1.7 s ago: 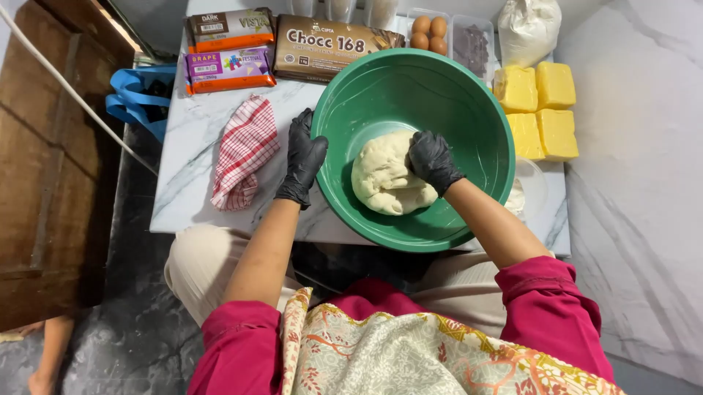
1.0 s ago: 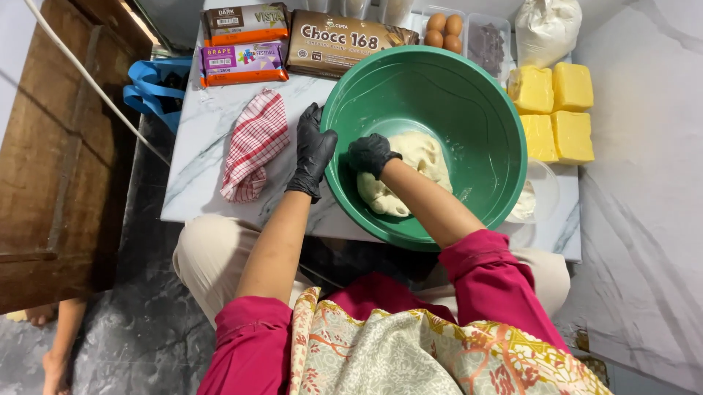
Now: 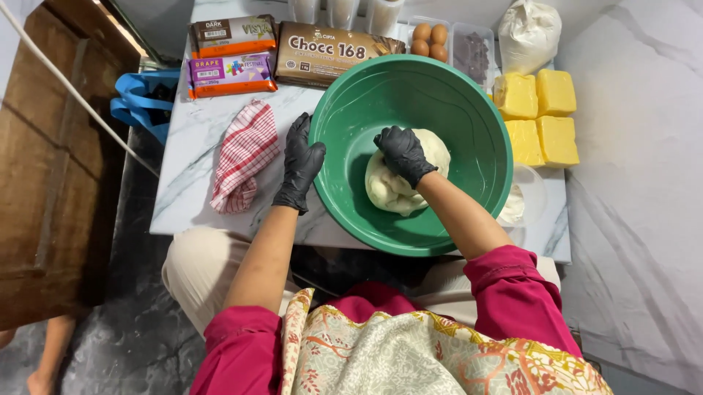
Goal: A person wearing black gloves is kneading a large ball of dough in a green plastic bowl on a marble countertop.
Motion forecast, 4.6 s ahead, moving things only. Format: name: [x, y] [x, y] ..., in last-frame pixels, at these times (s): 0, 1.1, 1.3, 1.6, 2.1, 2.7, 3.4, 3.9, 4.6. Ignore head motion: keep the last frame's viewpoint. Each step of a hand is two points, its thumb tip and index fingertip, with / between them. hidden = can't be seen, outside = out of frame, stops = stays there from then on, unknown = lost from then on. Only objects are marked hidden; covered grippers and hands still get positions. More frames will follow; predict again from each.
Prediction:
green plastic bowl: [411, 155] [405, 182] [403, 181] [404, 182] [403, 181] [402, 180] [404, 181] [405, 175] [401, 185]
ball of pale dough: [406, 171] [387, 193] [375, 202] [380, 222] [398, 198] [385, 182] [420, 199] [390, 172] [402, 192]
right hand: [377, 145]/[386, 142] [381, 138]/[385, 147] [327, 195]/[331, 177] [383, 245]/[378, 229] [379, 237]/[375, 177] [366, 152]/[368, 156] [435, 185]/[446, 178] [372, 131]/[380, 134] [411, 175]/[415, 157]

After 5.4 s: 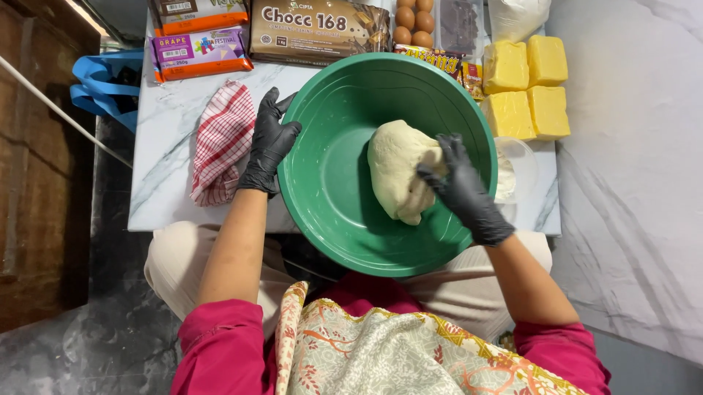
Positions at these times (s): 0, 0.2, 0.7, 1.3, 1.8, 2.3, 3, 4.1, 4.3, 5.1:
ball of pale dough: [403, 170] [402, 166] [381, 179] [408, 154] [408, 169] [400, 166] [355, 176] [380, 177] [378, 168] [377, 175]
right hand: [417, 174]/[436, 139] [376, 177]/[408, 123] [347, 192]/[356, 190] [445, 133]/[447, 121] [414, 209]/[425, 204] [376, 180]/[427, 122] [333, 199]/[323, 182] [376, 168]/[385, 174] [368, 150]/[375, 153] [360, 216]/[379, 221]

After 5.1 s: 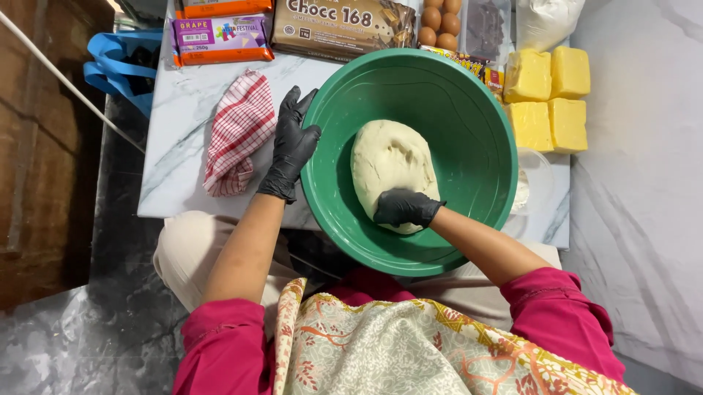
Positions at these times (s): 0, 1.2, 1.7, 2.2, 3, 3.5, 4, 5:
right hand: [374, 215]/[392, 221] [350, 148]/[363, 150] [389, 145]/[401, 152] [402, 172]/[402, 179] [373, 211]/[378, 217] [404, 229]/[414, 230] [397, 210]/[411, 209] [391, 161]/[399, 163]

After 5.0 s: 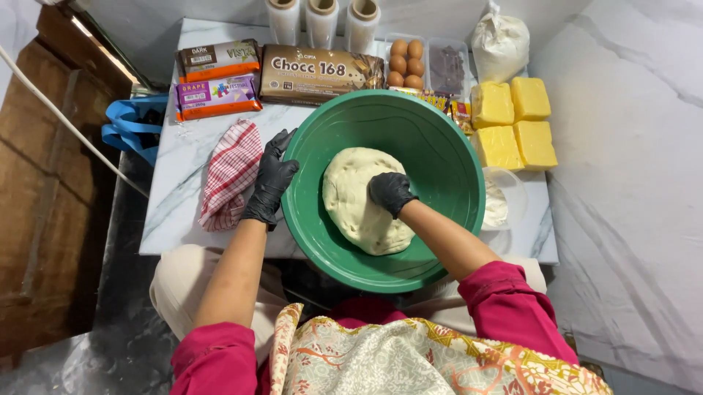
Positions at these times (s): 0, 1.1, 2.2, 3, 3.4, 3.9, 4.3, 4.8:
ball of pale dough: [368, 201] [364, 198] [364, 198] [365, 201] [365, 210] [365, 211] [368, 212] [404, 210]
left hand: [296, 166]/[294, 133] [305, 170]/[306, 134] [427, 247]/[425, 242] [295, 168]/[286, 152] [295, 167]/[291, 153] stops
right hand: [373, 188]/[381, 189] [384, 121]/[362, 129] [416, 124]/[383, 119] [349, 141]/[351, 144] [338, 193]/[351, 193] [350, 162]/[359, 166] [323, 204]/[339, 198] [408, 238]/[418, 222]

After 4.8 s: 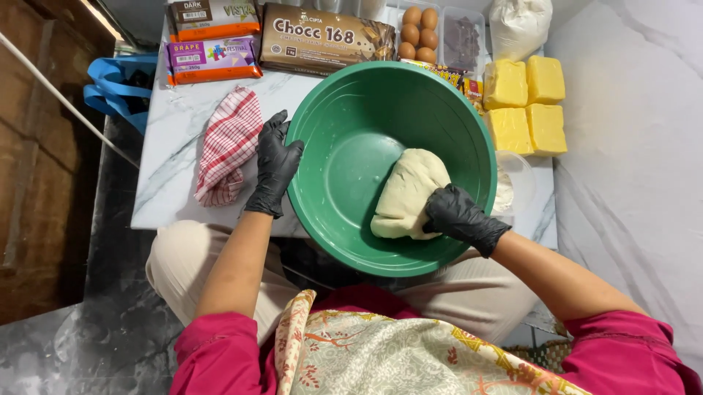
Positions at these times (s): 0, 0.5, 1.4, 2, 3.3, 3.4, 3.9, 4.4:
ball of pale dough: [412, 195] [381, 181] [370, 195] [388, 207] [369, 189] [372, 186] [385, 183] [389, 178]
right hand: [415, 224]/[426, 209] [373, 177]/[377, 167] [339, 162]/[348, 163] [410, 223]/[380, 174] [394, 186]/[396, 172] [385, 152]/[393, 153] [339, 228]/[344, 217] [347, 217]/[343, 182]

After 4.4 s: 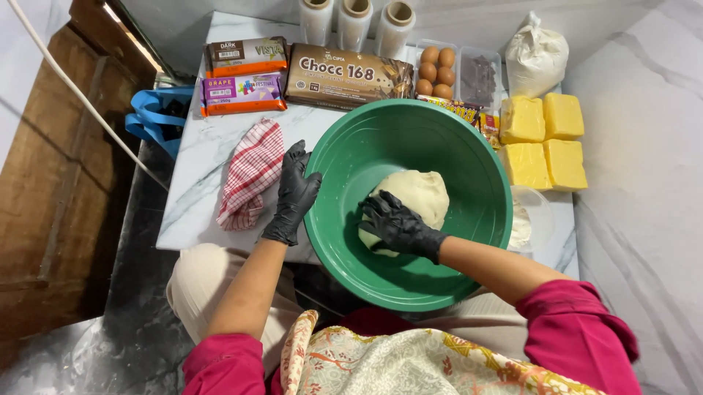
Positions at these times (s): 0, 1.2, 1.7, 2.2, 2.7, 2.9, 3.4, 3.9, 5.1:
green plastic bowl: [408, 204] [408, 200] [407, 199] [408, 198] [409, 199] [402, 195] [395, 200] [396, 200] [385, 201]
ball of pale dough: [405, 210] [378, 217] [393, 235] [385, 209] [386, 210] [389, 207] [414, 211] [394, 196] [380, 198]
left hand: [317, 176]/[310, 152] [319, 174]/[318, 156] [318, 173]/[316, 153] [317, 189]/[304, 158] [314, 206]/[298, 169] [307, 192]/[299, 154] [308, 168]/[302, 135] [305, 217]/[283, 179] [293, 197]/[281, 164]
right hand: [363, 246]/[360, 211] [353, 193]/[360, 187] [401, 265]/[398, 243] [379, 204]/[385, 185] [334, 195]/[342, 191] [328, 216]/[338, 212] [427, 193]/[424, 187] [369, 196]/[383, 167] [338, 211]/[334, 202]

